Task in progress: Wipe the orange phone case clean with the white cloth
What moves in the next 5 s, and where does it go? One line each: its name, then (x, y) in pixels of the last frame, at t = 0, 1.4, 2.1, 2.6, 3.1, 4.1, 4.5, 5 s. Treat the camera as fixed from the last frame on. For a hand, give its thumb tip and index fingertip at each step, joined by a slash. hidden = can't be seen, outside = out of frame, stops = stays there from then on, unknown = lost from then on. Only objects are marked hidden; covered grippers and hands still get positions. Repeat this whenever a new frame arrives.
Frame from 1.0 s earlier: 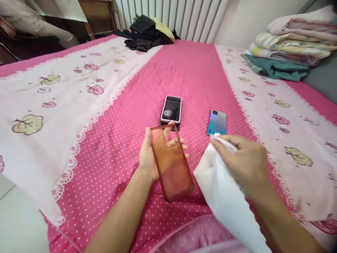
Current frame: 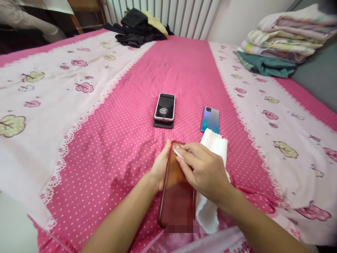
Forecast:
translucent orange phone case: (178, 187) (173, 168) (182, 170) (183, 163) (175, 150) (178, 154) (182, 156) (182, 155)
white cleaning cloth: (206, 197) (198, 194) (197, 194) (196, 196) (195, 194) (190, 196) (190, 201) (191, 201)
left hand: (171, 142)/(195, 150) (190, 160)/(179, 124) (196, 171)/(186, 131) (204, 174)/(185, 129) (195, 172)/(187, 128) (193, 167)/(191, 138) (194, 170)/(196, 140) (186, 164)/(195, 137)
right hand: (181, 156)/(175, 149) (187, 147)/(188, 150) (190, 155)/(184, 162) (190, 158)/(193, 164) (192, 154)/(186, 158) (193, 156)/(182, 160) (193, 162)/(186, 166) (186, 161)/(176, 161)

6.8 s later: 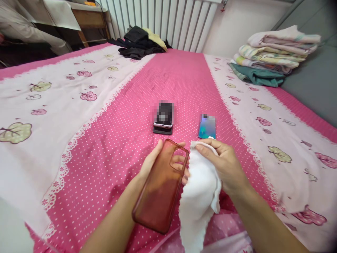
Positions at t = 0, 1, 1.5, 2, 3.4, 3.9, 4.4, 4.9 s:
translucent orange phone case: (162, 186) (178, 200) (176, 200) hidden (174, 194) (172, 192) (180, 189) (174, 185)
white cleaning cloth: (200, 190) (196, 201) (195, 202) (195, 198) (197, 201) (197, 201) (194, 201) (192, 201)
left hand: (162, 140)/(186, 151) (187, 163)/(200, 162) (189, 165)/(199, 160) unknown
right hand: (195, 147)/(195, 148) (191, 159)/(184, 161) (194, 159)/(184, 157) (193, 155)/(190, 145) (189, 153)/(192, 159) (190, 152)/(191, 156) (189, 148)/(192, 147) (186, 155)/(180, 152)

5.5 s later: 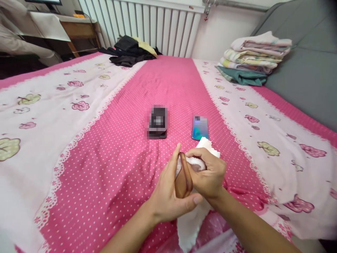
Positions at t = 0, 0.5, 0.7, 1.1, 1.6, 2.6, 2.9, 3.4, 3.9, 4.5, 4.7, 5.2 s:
translucent orange phone case: (183, 179) (187, 179) (187, 179) (185, 177) (180, 175) (157, 178) (148, 176) (157, 167) (169, 171) (178, 173) (174, 176) (180, 174)
white cleaning cloth: (193, 209) (190, 213) (188, 214) (188, 214) (187, 210) (181, 202) (183, 201) (182, 202) (186, 196) (192, 199) stops
left hand: (200, 197)/(178, 147) (201, 199)/(179, 150) (201, 196)/(181, 150) (200, 195)/(181, 150) (191, 189)/(176, 151) (153, 154)/(161, 142) (128, 146)/(150, 137) (152, 150)/(165, 140) (180, 168)/(177, 145) (193, 177)/(182, 146) (184, 172)/(181, 149) (191, 179)/(180, 149)
right hand: (187, 159)/(186, 159) (185, 158)/(190, 164) (182, 158)/(194, 167) (181, 153)/(191, 164) (178, 154)/(191, 164) (166, 165)/(177, 171) (169, 165)/(178, 171) (167, 169)/(168, 170) (180, 151)/(181, 152) (184, 150)/(186, 151) (185, 152)/(184, 152) (184, 147)/(189, 146)

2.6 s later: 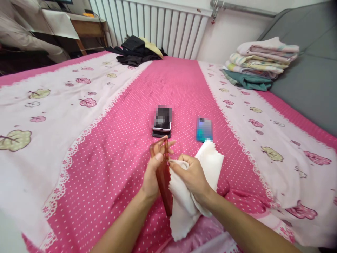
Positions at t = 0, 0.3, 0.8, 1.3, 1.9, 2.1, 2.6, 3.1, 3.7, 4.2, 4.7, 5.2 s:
translucent orange phone case: (163, 174) (154, 172) (163, 164) (175, 168) (184, 171) (179, 174) (185, 172) (181, 172) (172, 170) (182, 174) (176, 171) (171, 169)
white cleaning cloth: (185, 200) (188, 199) (186, 200) (190, 194) (196, 197) (196, 195) (196, 197) (192, 200) (189, 200) (194, 194) (190, 196) (187, 199)
left hand: (160, 152)/(167, 140) (136, 142)/(157, 135) (159, 147)/(170, 139) (186, 166)/(183, 144) (198, 175)/(187, 146) (190, 170)/(187, 148) (196, 177)/(185, 149) (191, 172)/(183, 144) (179, 167)/(177, 145) (192, 175)/(190, 149) (183, 170)/(181, 147) (174, 163)/(176, 146)
right hand: (171, 163)/(182, 170) (175, 163)/(183, 169) (172, 167)/(172, 168) (186, 150)/(187, 151) (189, 149)/(191, 150) (190, 151)/(189, 151) (189, 146)/(194, 146) (181, 156)/(187, 158) (178, 158)/(182, 162) (191, 147)/(196, 153) (183, 156)/(188, 160) (173, 167)/(179, 169)

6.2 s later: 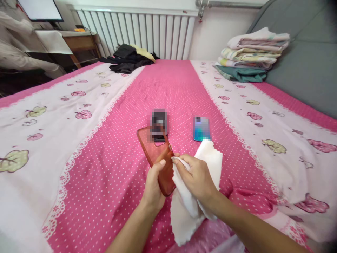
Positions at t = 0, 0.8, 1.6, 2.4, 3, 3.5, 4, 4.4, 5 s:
translucent orange phone case: (158, 159) (165, 163) (166, 160) (168, 160) (175, 160) (165, 155) (163, 163) (169, 164) (167, 161)
white cleaning cloth: (188, 201) (194, 198) (190, 199) (190, 199) (193, 197) (194, 198) (191, 196) stops
left hand: (166, 158)/(174, 151) (171, 163)/(177, 158) (177, 162)/(176, 163) (178, 163)/(177, 169) (178, 166)/(179, 168) (170, 163)/(172, 159) (177, 169)/(176, 160) (183, 176)/(178, 166) (176, 171)/(173, 170)
right hand: (176, 160)/(173, 164) (179, 157)/(182, 158) (181, 159)/(182, 161) (181, 158)/(183, 163) (179, 163)/(184, 164) (182, 160)/(189, 163) (177, 156)/(179, 157) (177, 156)/(181, 156) (183, 153)/(185, 157)

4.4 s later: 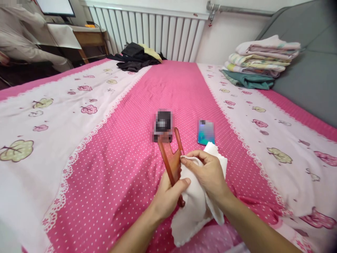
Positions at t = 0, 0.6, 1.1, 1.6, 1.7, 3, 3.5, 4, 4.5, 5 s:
translucent orange phone case: (173, 165) (171, 162) (173, 159) (183, 182) (182, 183) (182, 197) (187, 198) (189, 197) (188, 196) (187, 193)
white cleaning cloth: (195, 201) (196, 199) (200, 198) (205, 202) (205, 202) (208, 205) (216, 210) (219, 210) (217, 207) (214, 207)
left hand: (187, 178)/(182, 168) (180, 172)/(177, 172) (186, 172)/(187, 165) (175, 166)/(179, 160) (176, 164)/(181, 166) (184, 170)/(182, 177) (187, 171)/(182, 178) (183, 167)/(176, 177) stops
right hand: (182, 158)/(186, 158) (188, 155)/(190, 159) (191, 153)/(193, 158) (184, 164)/(182, 165) (184, 165)/(181, 167) (179, 173)/(180, 173) (188, 177)/(191, 172) (196, 177)/(190, 171) (190, 173)/(188, 173) (189, 170)/(185, 172)

